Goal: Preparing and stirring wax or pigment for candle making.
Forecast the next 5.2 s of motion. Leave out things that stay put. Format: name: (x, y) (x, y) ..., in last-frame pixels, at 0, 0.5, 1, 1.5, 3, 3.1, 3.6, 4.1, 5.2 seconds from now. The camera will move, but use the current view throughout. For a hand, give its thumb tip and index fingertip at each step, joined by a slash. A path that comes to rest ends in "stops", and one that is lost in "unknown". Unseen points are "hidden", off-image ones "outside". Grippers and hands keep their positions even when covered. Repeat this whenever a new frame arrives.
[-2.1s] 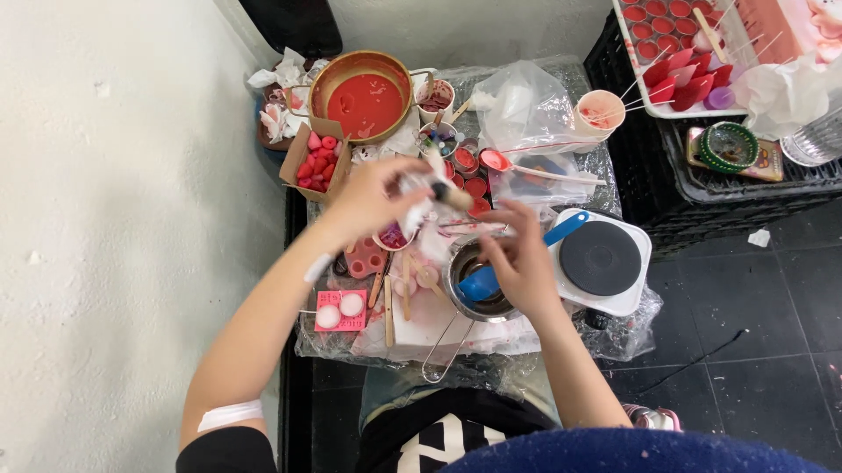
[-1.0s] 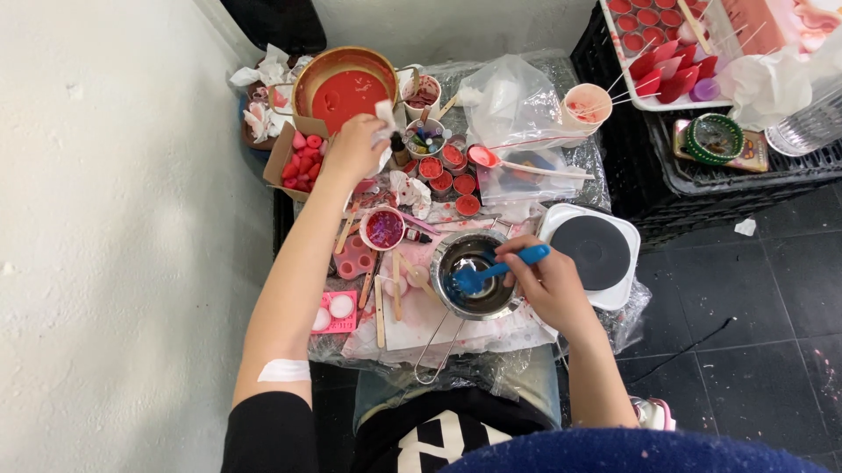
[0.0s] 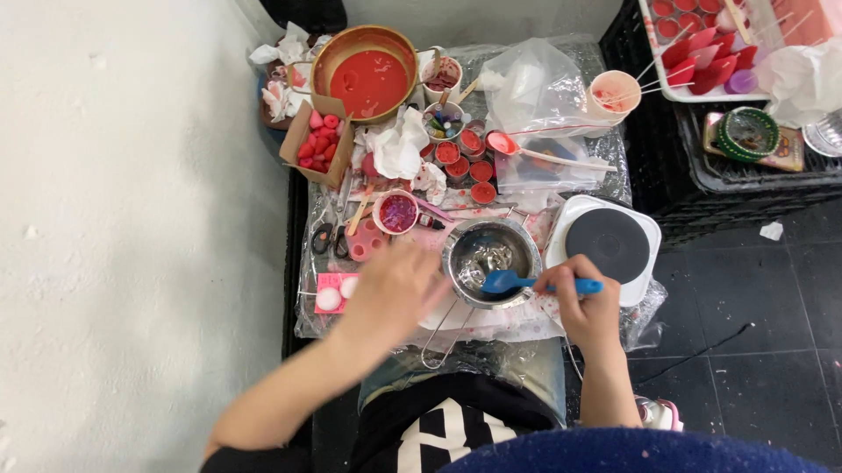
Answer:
blue silicone spatula: (537, 282) (527, 276) (523, 269) (537, 268) (530, 281) (538, 268) (542, 271) (540, 272) (513, 272)
left hand: (448, 284)/(432, 262) (462, 333)/(445, 301) (455, 322)/(440, 290) (454, 323)/(442, 297) stops
right hand: (555, 267)/(549, 281) (550, 266)/(546, 279) (551, 256)/(543, 271) (557, 255)/(548, 274) (550, 260)/(542, 279) (553, 255)/(543, 272) (550, 252)/(542, 272) (551, 253)/(540, 271) (523, 279)/(519, 270)

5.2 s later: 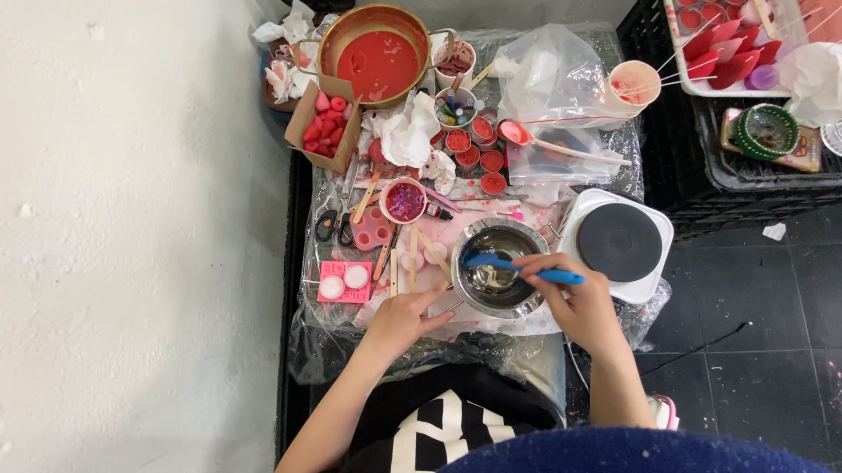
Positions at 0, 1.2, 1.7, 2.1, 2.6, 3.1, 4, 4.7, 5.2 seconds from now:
blue silicone spatula: (521, 268) (553, 293) (542, 288) (553, 293) (541, 282) (535, 290) (543, 284) (544, 292) (553, 277)
right hand: (531, 276)/(527, 267) (569, 289)/(559, 296) (559, 287)/(551, 295) (568, 286)/(558, 295) (556, 283)/(547, 288) (563, 277)/(548, 292) (564, 279)/(549, 289) (557, 286)/(554, 292) (561, 284)/(565, 273)

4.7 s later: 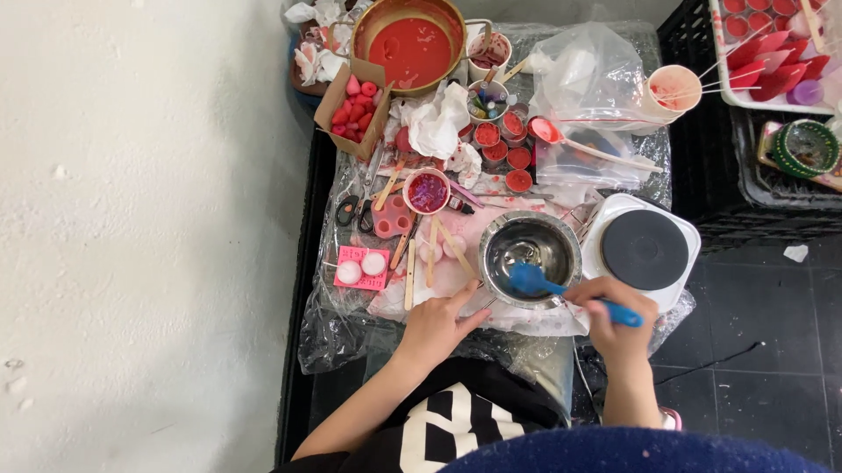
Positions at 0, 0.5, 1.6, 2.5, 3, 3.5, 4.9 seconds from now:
blue silicone spatula: (571, 293) (582, 279) (592, 301) (596, 310) (561, 303) (564, 286) (610, 310)
right hand: (586, 288)/(581, 294) (591, 286)/(596, 276) (615, 321)/(617, 310) (629, 332)/(634, 319) (570, 297)/(575, 301) (569, 280)/(570, 285) (630, 315)/(633, 313)

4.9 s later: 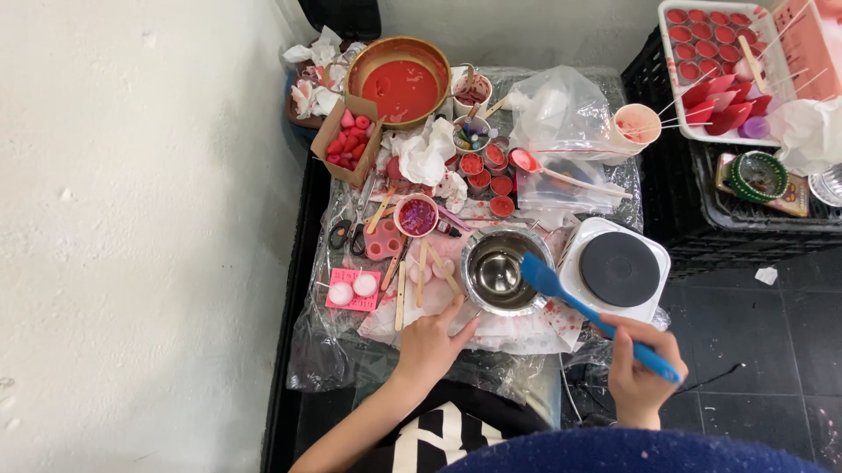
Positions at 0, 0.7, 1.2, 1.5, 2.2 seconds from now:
blue silicone spatula: (596, 318) (605, 310) (610, 311) (633, 312) (611, 296)
right hand: (614, 323)/(617, 320) (638, 310)/(638, 312) (643, 309)/(645, 312) (672, 309)/(672, 312) (646, 303)/(655, 293)

